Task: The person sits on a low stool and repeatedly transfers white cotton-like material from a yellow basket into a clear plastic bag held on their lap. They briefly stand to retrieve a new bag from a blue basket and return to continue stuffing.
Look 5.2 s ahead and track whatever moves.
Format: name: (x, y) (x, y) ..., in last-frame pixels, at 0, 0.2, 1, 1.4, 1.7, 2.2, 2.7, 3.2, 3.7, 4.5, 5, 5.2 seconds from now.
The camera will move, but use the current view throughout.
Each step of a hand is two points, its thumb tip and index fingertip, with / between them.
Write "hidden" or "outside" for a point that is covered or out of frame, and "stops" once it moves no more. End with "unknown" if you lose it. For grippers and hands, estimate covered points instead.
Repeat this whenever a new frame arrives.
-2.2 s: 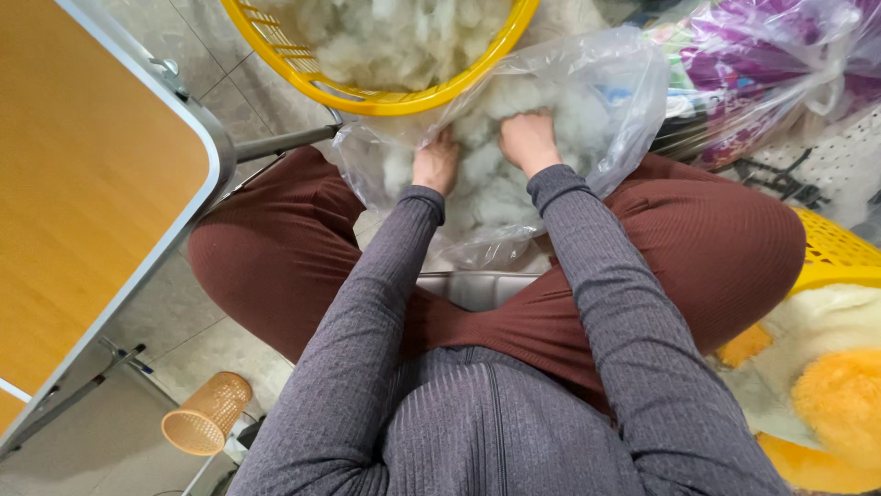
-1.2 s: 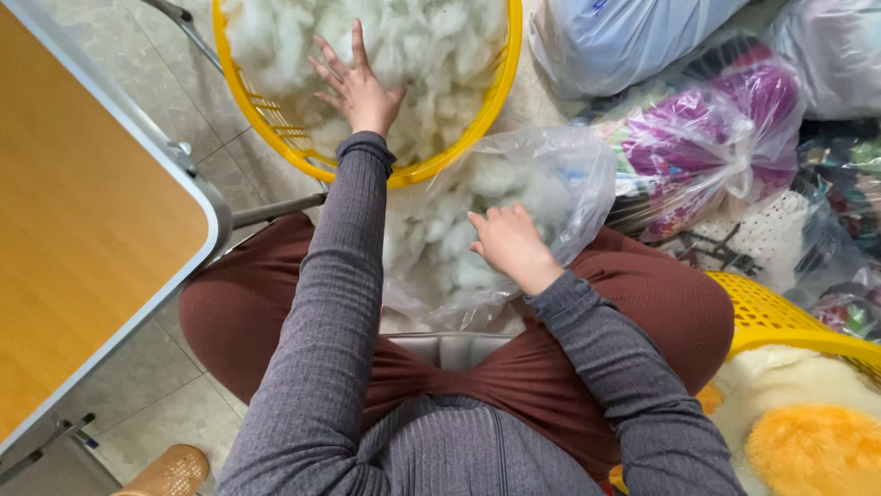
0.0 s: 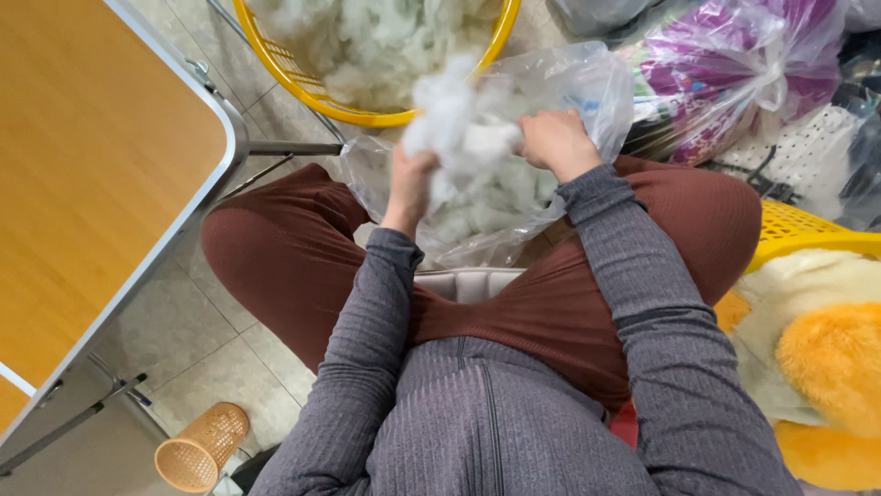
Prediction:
white cotton clump: (454, 121) (483, 155) hidden hidden hidden hidden hidden hidden hidden hidden hidden hidden
white cotton clump: hidden hidden hidden hidden hidden hidden (425, 17) (460, 120) (491, 150) hidden hidden hidden
left hand: (433, 158)/(439, 131) (462, 186)/(454, 155) (478, 223)/(480, 212) (476, 152)/(474, 145) (440, 69)/(409, 35) (468, 62)/(435, 12) (419, 40)/(420, 28) (436, 148)/(439, 129) (466, 179)/(455, 139) (459, 178)/(468, 162) (415, 155)/(412, 144) (424, 150)/(419, 139)
right hand: (516, 150)/(524, 127) (525, 155)/(532, 143) (506, 166)/(512, 147) (500, 171)/(504, 150) (489, 168)/(488, 142) (499, 154)/(500, 128) (491, 134)/(494, 115) (516, 132)/(515, 106) (534, 139)/(526, 105) (504, 187)/(488, 159) (510, 178)/(511, 149) (488, 177)/(492, 150)

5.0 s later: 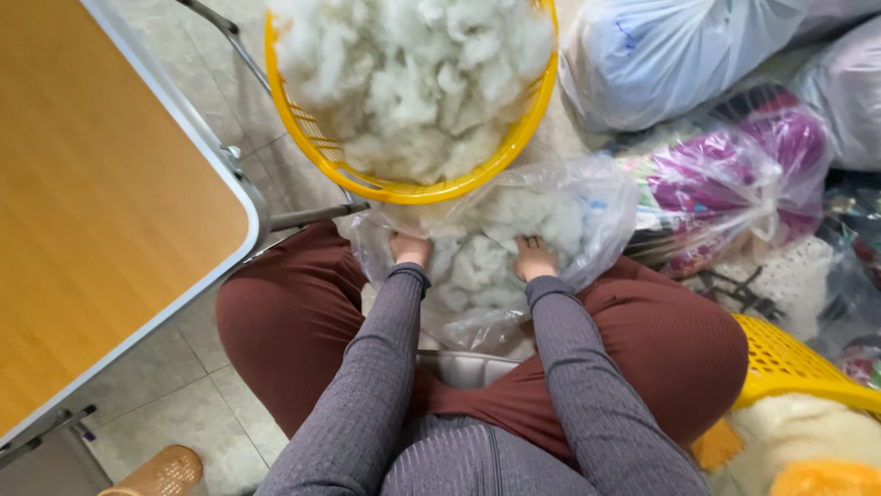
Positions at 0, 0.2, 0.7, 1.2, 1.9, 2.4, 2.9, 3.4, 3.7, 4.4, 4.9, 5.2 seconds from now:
white cotton clump: hidden hidden hidden hidden hidden (464, 85) (433, 136) (428, 192) (482, 237) hidden hidden hidden
left hand: (425, 229)/(422, 216) (434, 226)/(430, 213) (457, 248)/(457, 238) (482, 243)/(478, 210) (507, 86)/(546, 39) (464, 115)/(465, 116) (420, 159)/(410, 150) (400, 194)/(401, 186) (464, 249)/(460, 237) (495, 308)/(507, 272) (473, 332)/(492, 299) (473, 312)/(488, 298)
right hand: (514, 261)/(517, 233) (493, 259)/(500, 232) (506, 236)/(504, 233) (499, 266)/(497, 239) (477, 262)/(482, 240) (481, 254)/(485, 231) (473, 260)/(479, 227) (480, 224)/(492, 196) (523, 221)/(502, 223) (504, 239)/(497, 245) (502, 273)/(515, 264) (509, 277)/(528, 274)

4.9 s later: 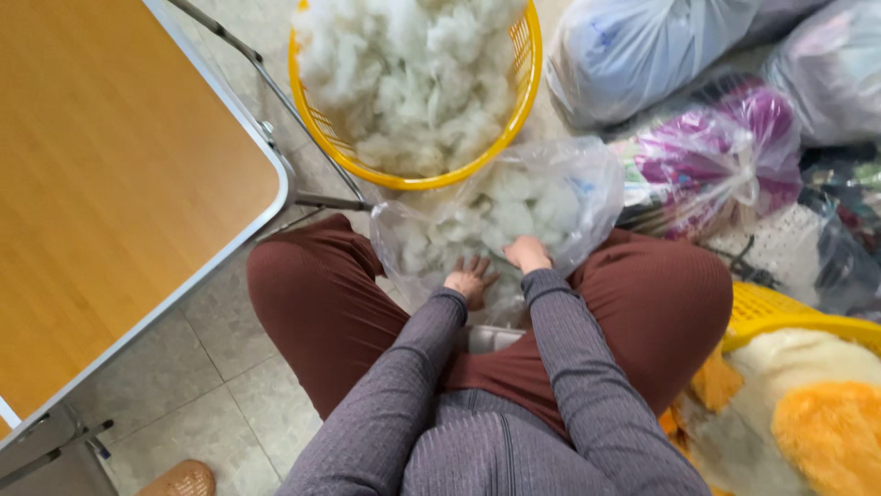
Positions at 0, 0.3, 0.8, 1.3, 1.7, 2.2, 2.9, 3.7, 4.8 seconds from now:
left hand: (481, 303)/(497, 271) (481, 287)/(494, 274) (452, 297)/(452, 293) (488, 266)/(496, 257) (475, 273)/(478, 266) (488, 244)/(492, 238) (458, 168)/(455, 153) (480, 84)/(466, 28) (430, 192)/(432, 172)
right hand: (506, 249)/(518, 242) (513, 251)/(531, 250) (529, 258)/(540, 255) (523, 246)/(542, 234) (512, 250)/(526, 220) (502, 257)/(508, 236) (479, 222)/(490, 183) (474, 213)/(481, 185) (525, 191)/(527, 194)

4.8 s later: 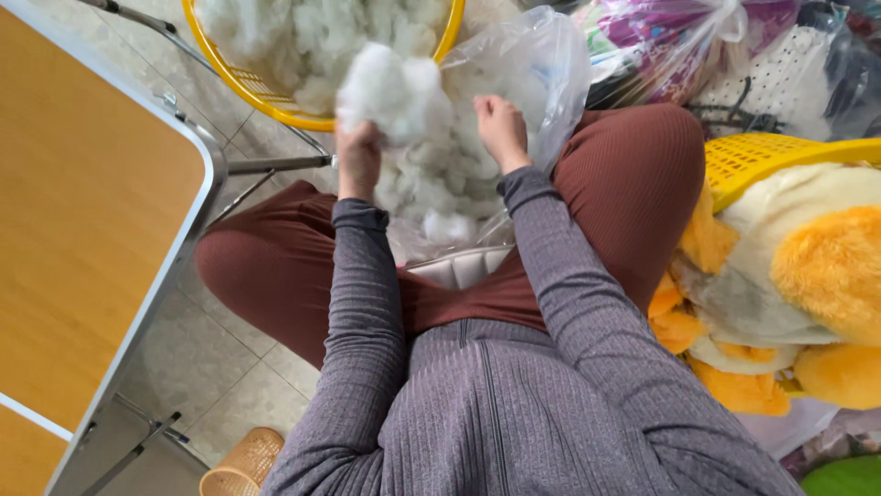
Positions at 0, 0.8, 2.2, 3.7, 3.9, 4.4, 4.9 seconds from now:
left hand: (372, 128)/(367, 105) (471, 215)/(470, 198) (416, 123)/(407, 100) (431, 145)/(426, 110) (416, 121)/(407, 86) (419, 56)/(388, 18) (401, 56)/(400, 61)
right hand: (478, 99)/(483, 102) (480, 195)/(476, 192) (462, 193)/(462, 183) (468, 136)/(460, 120) (464, 132)/(455, 106) (455, 145)/(445, 112) (443, 153)/(431, 115)

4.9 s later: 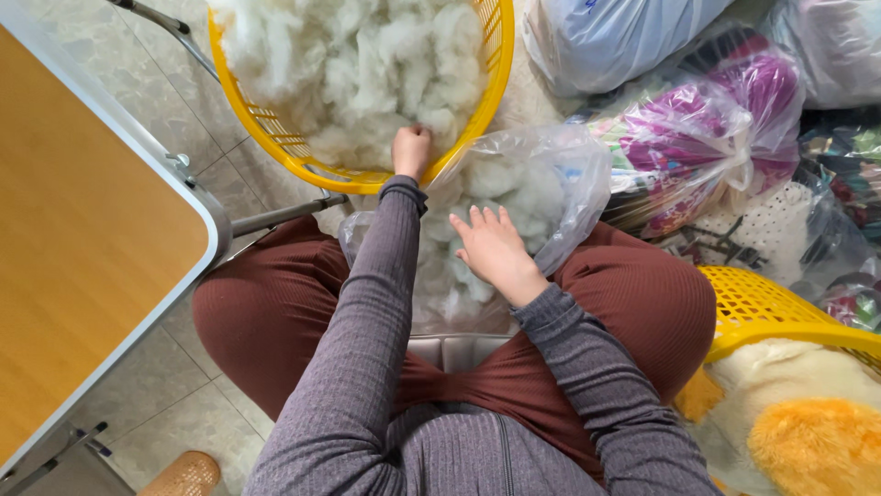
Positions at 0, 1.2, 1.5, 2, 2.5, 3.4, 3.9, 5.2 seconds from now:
white cotton clump: hidden hidden hidden (383, 132) (402, 137) (460, 231) hidden hidden
left hand: (427, 129)/(425, 131) (391, 130)/(370, 101) (386, 114)/(348, 65) (397, 151)/(391, 147) (395, 157)/(398, 133) (475, 263)/(483, 248) (446, 256)/(451, 239) (417, 163)/(380, 108)
right hand: (459, 254)/(453, 214) (448, 252)/(434, 205) (437, 226)/(434, 171) (444, 238)/(440, 191) (466, 246)/(466, 201) (476, 247)/(477, 217) (479, 248)/(480, 216) (435, 204)/(438, 162)

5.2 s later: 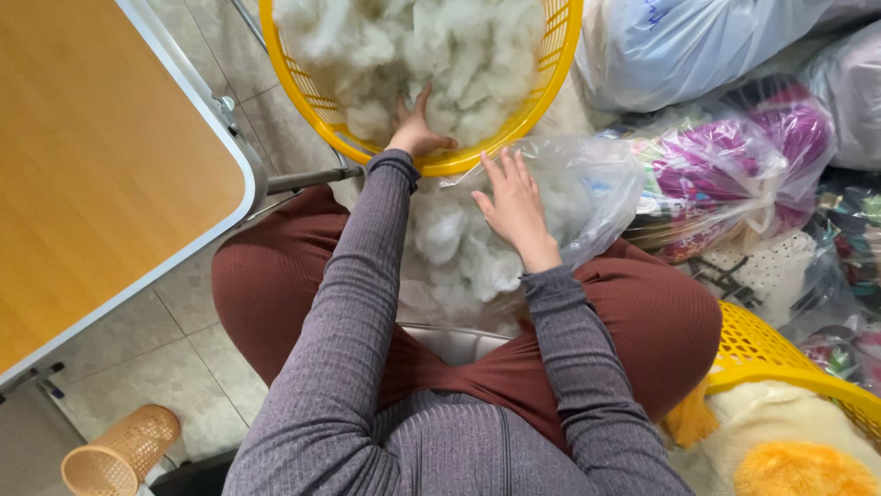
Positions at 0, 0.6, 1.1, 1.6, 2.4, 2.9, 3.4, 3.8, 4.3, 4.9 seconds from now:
clear plastic bag: (507, 227) (507, 227) (507, 227) (507, 227) (505, 230) (529, 263) (507, 247) stops
white cotton clump: (429, 113) (439, 110) (442, 137) (523, 203) (489, 220) hidden hidden hidden hidden hidden
left hand: (453, 150)/(424, 86) (445, 119)/(436, 103) (425, 142)/(433, 129) (494, 232)/(490, 200) (486, 253)/(515, 225) (503, 212)/(514, 195) (506, 252)/(529, 218) (485, 282)/(486, 257) (489, 309)/(498, 281) (427, 345)/(428, 320)
right hand: (474, 196)/(485, 154) (488, 198)/(498, 157) (503, 224)/(516, 186) (539, 225)/(558, 219) (564, 167)/(563, 163) (602, 200)/(604, 192) (547, 202)/(564, 171) (490, 268)/(507, 237) (495, 292)/(500, 264) (420, 350)/(418, 325)

